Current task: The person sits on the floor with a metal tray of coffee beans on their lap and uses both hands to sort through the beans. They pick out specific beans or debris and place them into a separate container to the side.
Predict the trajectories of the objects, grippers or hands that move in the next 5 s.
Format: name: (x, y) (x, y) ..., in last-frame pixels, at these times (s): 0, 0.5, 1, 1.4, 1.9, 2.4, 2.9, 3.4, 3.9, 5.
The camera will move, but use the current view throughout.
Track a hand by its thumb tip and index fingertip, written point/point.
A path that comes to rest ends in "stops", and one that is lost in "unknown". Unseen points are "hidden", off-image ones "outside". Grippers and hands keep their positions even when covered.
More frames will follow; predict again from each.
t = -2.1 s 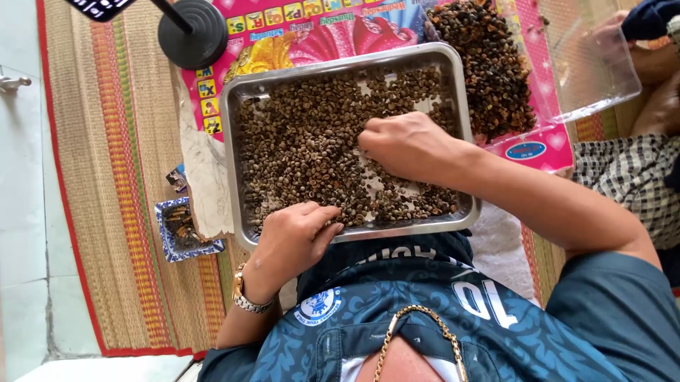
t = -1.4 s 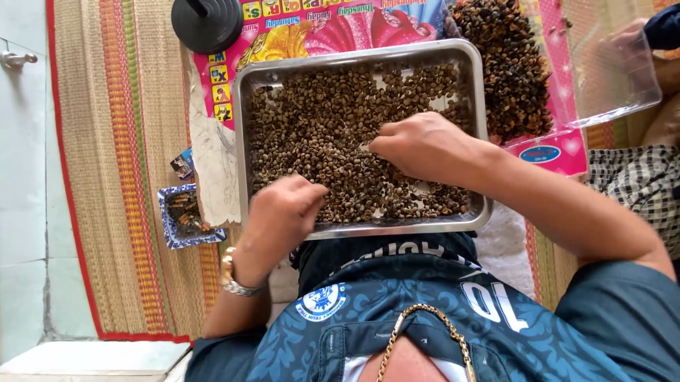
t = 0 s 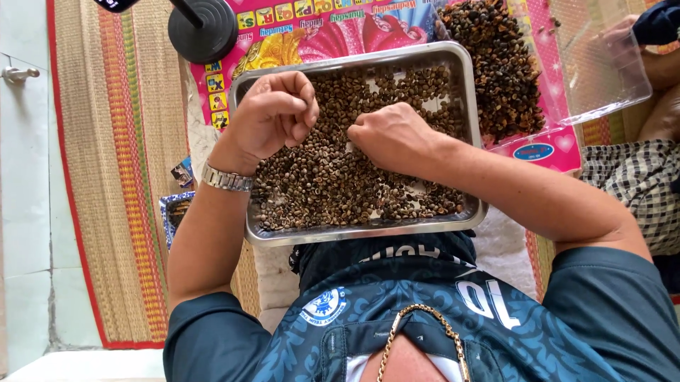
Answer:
small bunch of dark coffee beans: hidden (348, 157) (340, 138) (329, 129) (332, 130) (327, 128) (326, 132) hidden hidden (323, 127)
left hand: (301, 102)/(309, 96) (352, 165)/(355, 163) (343, 144)/(347, 142) (342, 134)/(345, 131) (343, 136)/(345, 134) (332, 131)/(338, 130) (331, 140)/(333, 137) (329, 100)/(335, 105) (334, 101)/(331, 100) (334, 138)/(336, 133)
right hand: (362, 130)/(361, 137) (399, 121)/(395, 116) (376, 148)/(368, 147) (421, 183)/(429, 201) outside/(546, 363) (424, 123)/(420, 127) (370, 120)/(365, 124) (389, 130)/(391, 130) (372, 104)/(368, 103) (376, 135)/(368, 134)

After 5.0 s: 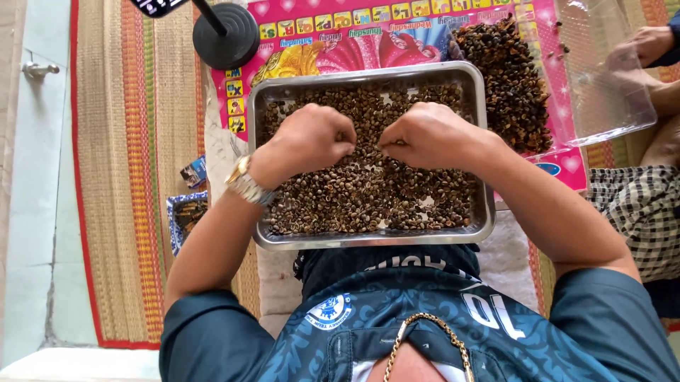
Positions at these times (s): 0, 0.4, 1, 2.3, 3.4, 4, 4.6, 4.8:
small bunch of dark coffee beans: (340, 136) (348, 131) (359, 143) hidden hidden hidden hidden hidden
left hand: (349, 146)/(352, 142) (354, 138)/(359, 137) (364, 148)/(369, 149) (367, 106)/(368, 114) (418, 87)/(407, 38) (345, 153)/(349, 152) (357, 136)/(362, 134) (356, 131)/(362, 128)
right hand: (391, 146)/(382, 145) (392, 148)/(382, 139) (391, 145)/(385, 144) (445, 89)/(444, 100) (417, 167)/(415, 152) (384, 173)/(378, 164) (405, 137)/(399, 125) (407, 130)/(402, 126)

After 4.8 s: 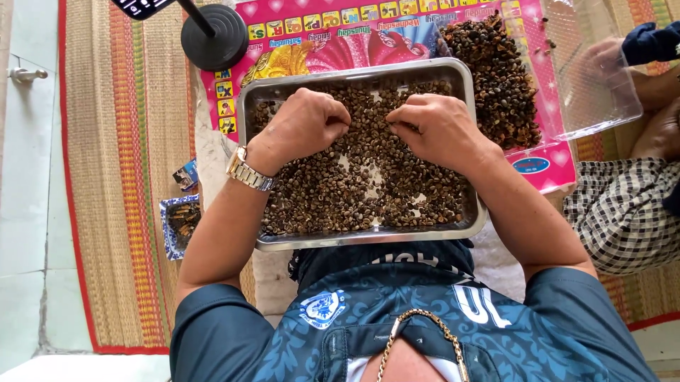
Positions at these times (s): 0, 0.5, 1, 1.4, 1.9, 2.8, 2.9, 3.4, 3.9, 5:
left hand: (343, 128)/(349, 125) (342, 130)/(346, 137) (358, 122)/(367, 122) (359, 110)/(367, 114) (355, 112)/(362, 115) (401, 99)/(397, 86) (398, 98)/(395, 82) (371, 141)/(376, 132) (364, 136)/(369, 137) (371, 145)/(370, 152)
right hand: (395, 126)/(389, 122) (393, 126)/(389, 123) (391, 131)/(390, 129) (391, 129)/(387, 123) (390, 139)/(386, 126) (403, 109)/(401, 105) (405, 107)/(402, 106) (495, 70)/(494, 71) (438, 115)/(436, 106) (403, 148)/(411, 157)

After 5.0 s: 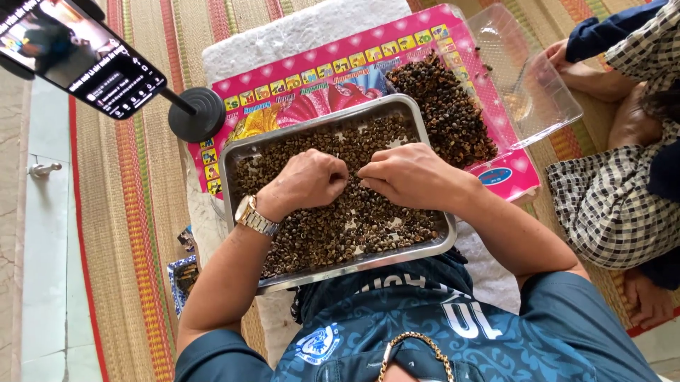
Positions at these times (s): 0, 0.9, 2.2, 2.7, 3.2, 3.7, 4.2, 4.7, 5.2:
small bunch of dark coffee beans: (335, 177) (337, 179) (326, 172) (331, 174) (336, 175) (338, 180) (349, 172) (361, 162) (362, 169)
left hand: (342, 178)/(342, 185) (338, 183)/(348, 182) (329, 177)/(330, 180) (327, 184)/(333, 185) (340, 180)/(347, 179) (338, 189)/(345, 185) (342, 181)/(346, 182) (346, 170)/(344, 164) (349, 174)/(348, 172)
right hand: (366, 178)/(376, 184) (373, 193)/(370, 185) (389, 151)/(382, 154) (380, 144)/(371, 146) (376, 166)/(369, 169) (370, 185)/(361, 185) (382, 176)/(379, 179) (379, 163)/(379, 165) (375, 162)/(369, 167)

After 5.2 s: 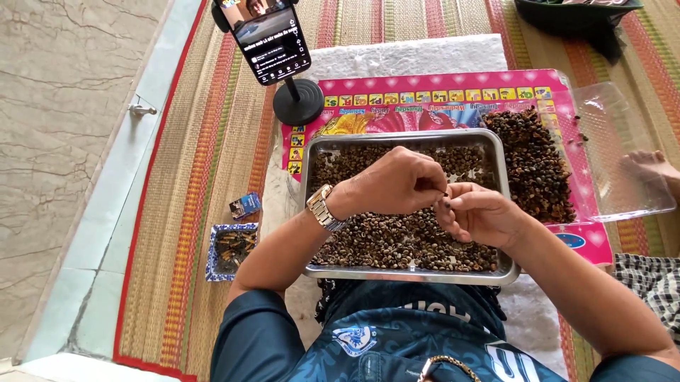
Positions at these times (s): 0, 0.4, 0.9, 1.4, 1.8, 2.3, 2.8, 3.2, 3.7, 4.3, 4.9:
left hand: (438, 199)/(439, 196) (440, 193)/(438, 191) (415, 203)/(418, 197) (402, 230)/(393, 229) (409, 203)/(416, 204) (407, 192)/(407, 191) (425, 183)/(436, 181) (432, 192)/(443, 188) (375, 248)/(380, 242) (409, 289)/(410, 264) (413, 285)/(416, 260)
right hand: (454, 199)/(447, 201) (457, 188)/(441, 193) (547, 150)/(520, 156) (468, 212)/(468, 211) (457, 215)/(456, 213) (434, 206)/(432, 203) (448, 194)/(443, 190) (506, 151)/(476, 171) (475, 202)/(472, 196) (450, 191)/(448, 192) (482, 180)/(480, 174)

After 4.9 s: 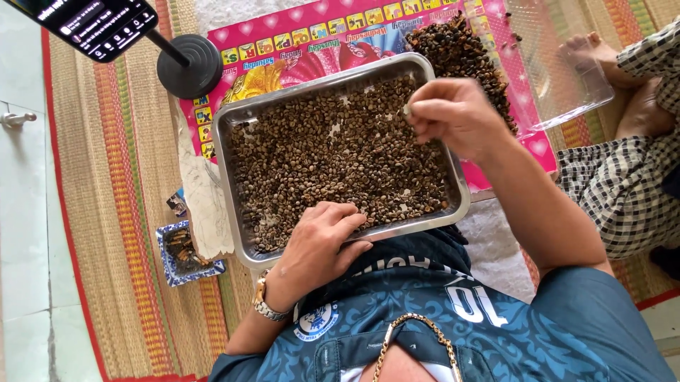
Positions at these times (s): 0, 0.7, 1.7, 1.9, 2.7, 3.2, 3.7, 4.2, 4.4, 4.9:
left hand: (368, 244)/(365, 218) (342, 207)/(350, 187) (335, 162)/(341, 173) (332, 162)/(340, 169) (365, 165)/(371, 171) (366, 164)/(376, 174) (400, 148)/(417, 147) (363, 170)/(357, 176) (354, 167)/(357, 171) (356, 156)/(360, 163)
right hand: (417, 108)/(413, 102) (435, 144)/(433, 148) (425, 134)/(411, 136) (425, 124)/(411, 133) (393, 150)/(390, 152) (423, 114)/(406, 121) (433, 109)/(385, 130) (460, 109)/(460, 90) (432, 136)/(431, 135) (433, 134)/(431, 137)

